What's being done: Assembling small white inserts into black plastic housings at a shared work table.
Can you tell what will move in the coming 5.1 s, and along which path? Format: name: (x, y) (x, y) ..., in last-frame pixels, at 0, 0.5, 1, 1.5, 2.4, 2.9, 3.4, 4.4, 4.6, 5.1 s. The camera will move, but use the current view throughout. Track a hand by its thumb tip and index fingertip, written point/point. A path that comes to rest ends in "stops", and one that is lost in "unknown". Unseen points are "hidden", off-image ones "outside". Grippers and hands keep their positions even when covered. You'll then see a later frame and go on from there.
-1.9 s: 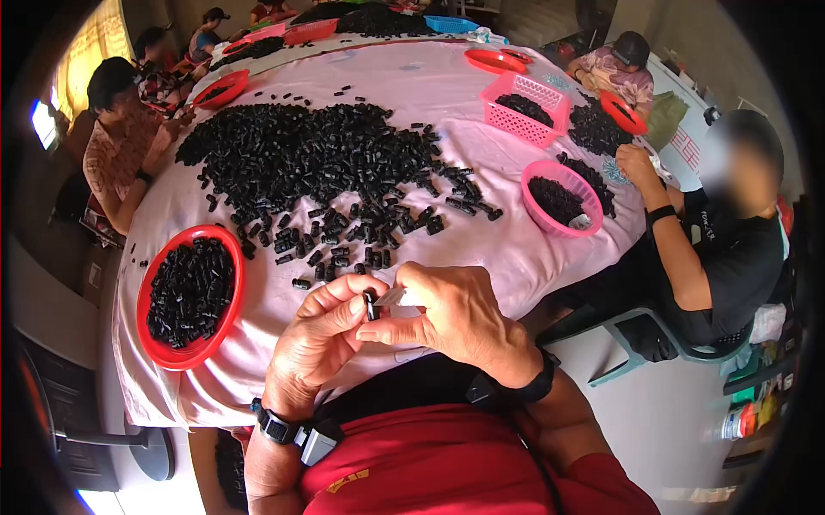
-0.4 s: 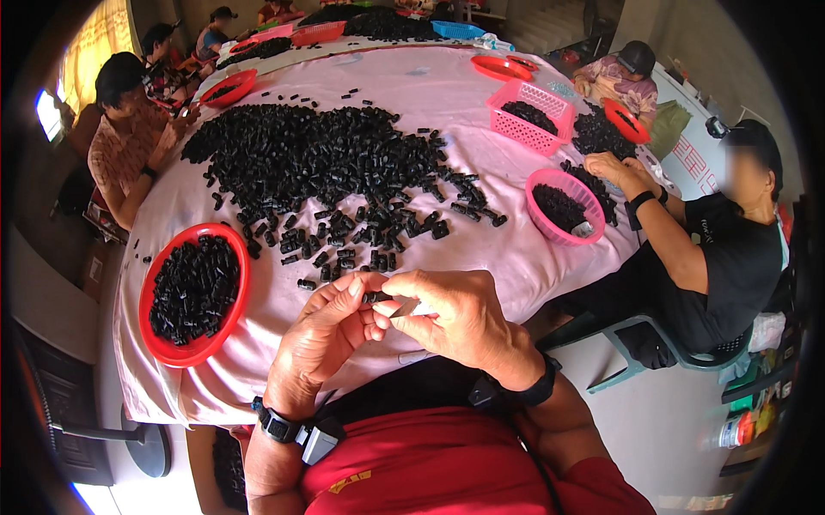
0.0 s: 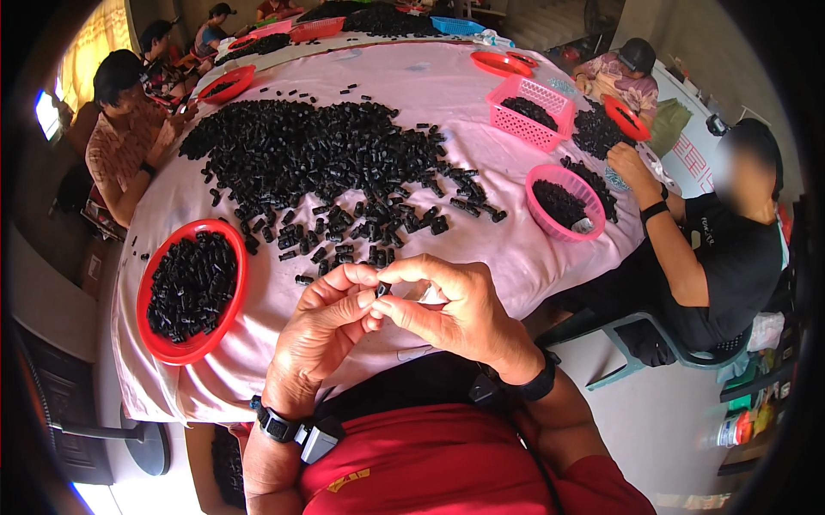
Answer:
small black plastic housing: (382, 290) (375, 291) (309, 249) hidden hidden hidden hidden hidden hidden hidden
small black plastic housing: (304, 279) (304, 279) (304, 279) (304, 279) (362, 295) (374, 305) (376, 303) (375, 301) (376, 294) (377, 290)
small metal blade with white wrapped handle: (427, 295) (434, 286) (408, 292) (411, 287) (399, 301) (401, 298) (402, 298) (402, 301) (403, 300) (410, 303)
left hand: (366, 294)/(375, 275) (363, 294)/(378, 270) (290, 251)/(304, 230) (215, 239)/(233, 225) (347, 291)/(372, 274) (364, 298)/(385, 285) (365, 298)/(386, 288) (366, 297)/(386, 286) (363, 291)/(382, 277) (354, 282)/(382, 274)
right hand: (390, 306)/(385, 277) (389, 296)/(400, 284) (377, 316)/(422, 300) (390, 296)/(414, 291) (372, 327)/(407, 301) (372, 334)/(414, 299) (373, 334)/(417, 300) (371, 329)/(415, 301) (377, 318)/(414, 296) (389, 309)/(387, 277)

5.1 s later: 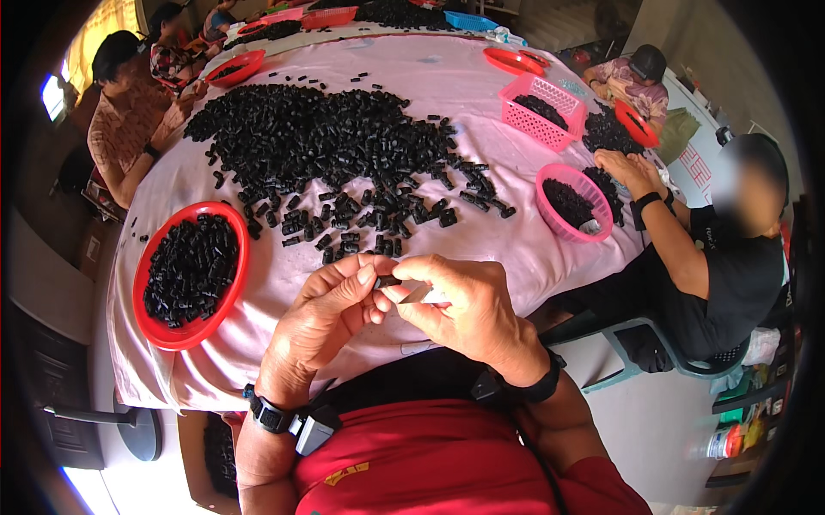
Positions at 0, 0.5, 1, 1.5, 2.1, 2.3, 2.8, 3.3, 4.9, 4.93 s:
left hand: (362, 271)/(390, 264) (372, 275)/(391, 259) (369, 278)/(392, 259) (375, 288)/(395, 267) (375, 287)/(395, 268) (374, 287)/(394, 268) (375, 290)/(395, 270) (375, 288)/(395, 269) (369, 279)/(391, 263) (369, 279)/(391, 264)
right hand: (396, 300)/(397, 267) (392, 307)/(392, 259) (384, 313)/(415, 271) (380, 321)/(429, 285) (380, 318)/(428, 285) (379, 319)/(428, 286) (380, 318)/(427, 289) (383, 314)/(423, 287) (391, 304)/(409, 274) (395, 303)/(407, 271)

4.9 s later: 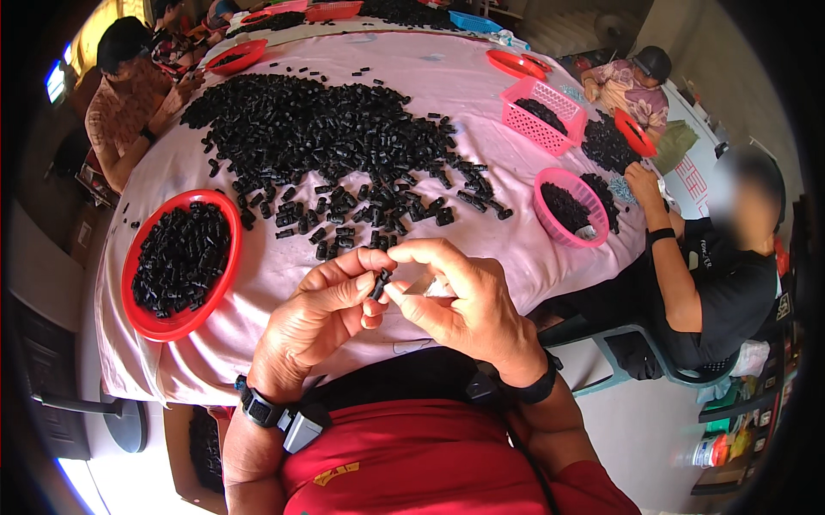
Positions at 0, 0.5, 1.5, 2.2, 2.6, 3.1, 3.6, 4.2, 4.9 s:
small black plastic housing: (380, 283) (383, 266) (384, 285) stops
small metal blade with white wrapped handle: (428, 283) (433, 288) (410, 282) stops
left hand: (365, 275)/(388, 260) (363, 265)/(387, 257) (372, 279)/(397, 273) (375, 277)/(399, 273) unknown
right hand: (390, 300)/(404, 268) (397, 294)/(403, 265) (375, 315)/(421, 282) (373, 317)/(422, 283) (373, 316)/(425, 287) (373, 318)/(425, 288) (374, 318)/(429, 291) (373, 323)/(428, 293) (376, 317)/(429, 291)

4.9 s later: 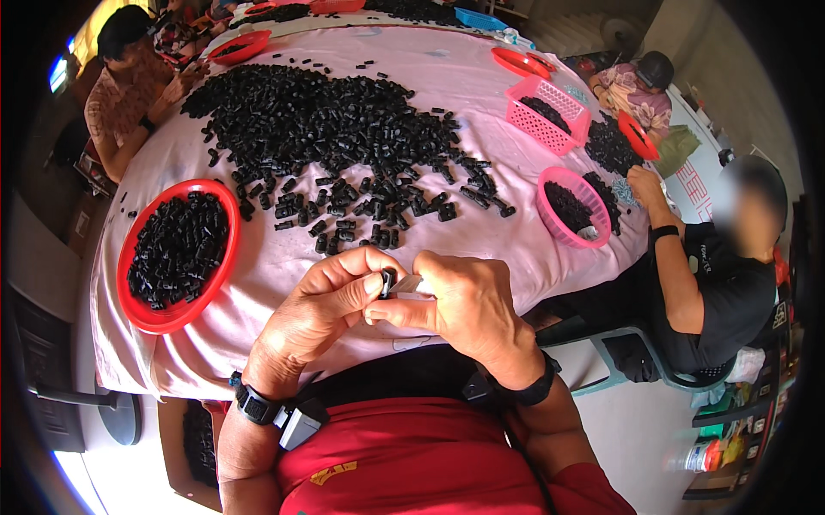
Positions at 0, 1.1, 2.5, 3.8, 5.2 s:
small metal blade with white wrapped handle: (411, 283) (431, 291) (413, 277) (412, 276) (427, 291)
left hand: (380, 278)/(402, 274) (371, 266)/(386, 247) (372, 273)/(396, 258) stops
right hand: (377, 313)/(431, 287) (389, 297)/(392, 246) (374, 309)/(429, 282) (376, 308)/(433, 283) (397, 298)/(397, 258)

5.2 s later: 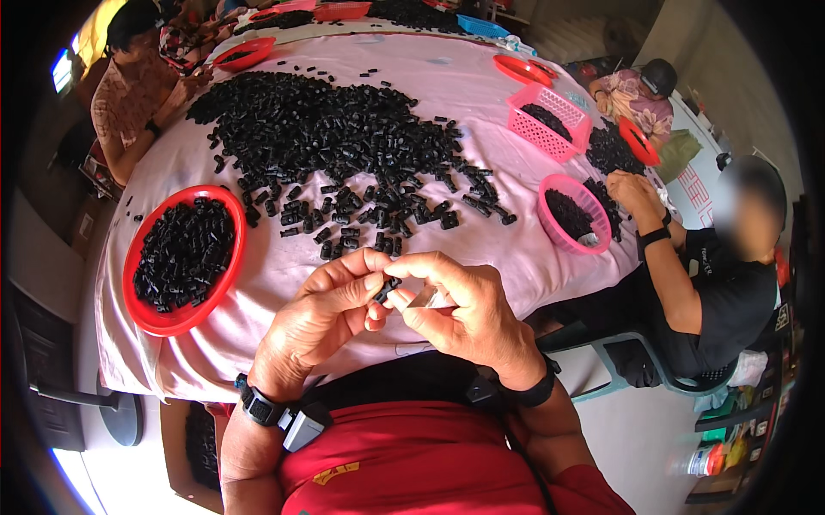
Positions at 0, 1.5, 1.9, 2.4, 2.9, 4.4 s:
small metal blade with white wrapped handle: (429, 297) (416, 284) stops
right hand: (401, 304)/(400, 265) (377, 317)/(424, 284) (379, 315)/(427, 288) (379, 316)/(427, 288) (380, 316)/(429, 288) (385, 307)/(420, 284)

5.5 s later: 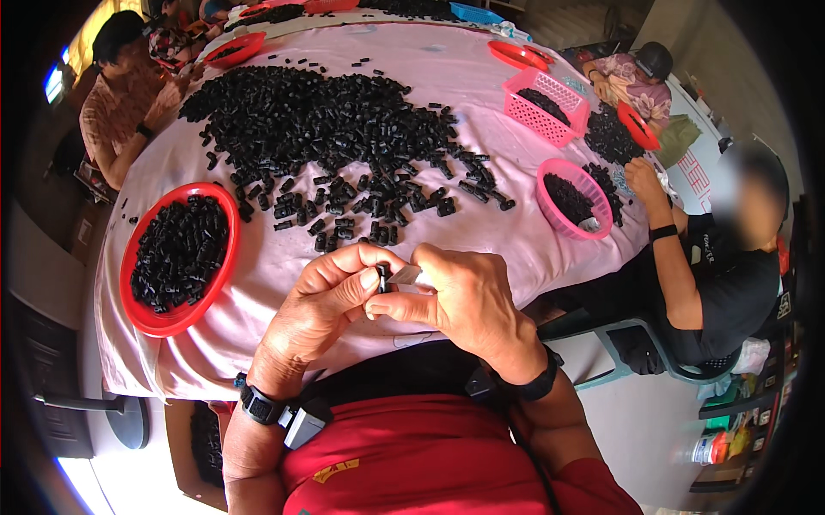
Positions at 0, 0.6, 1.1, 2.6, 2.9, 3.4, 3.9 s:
small black plastic housing: (383, 278) (383, 278) (380, 284) (363, 260) (367, 266) (385, 267) (392, 278)
small metal blade with white wrapped handle: (409, 274) (437, 282) (433, 282) (433, 276) (425, 281) (423, 286) (438, 268)
left hand: (376, 271)/(398, 267) (371, 268)/(390, 252) (371, 279)/(391, 261) (347, 249)/(377, 247) (352, 254)/(384, 250) (365, 256)/(390, 246) (376, 275)/(394, 260)
right hand: (374, 308)/(424, 279) (384, 300)/(407, 270) (390, 287)/(387, 274) (392, 282)/(408, 268) (380, 300)/(407, 274) (382, 293)/(407, 267) (402, 274)/(399, 256)

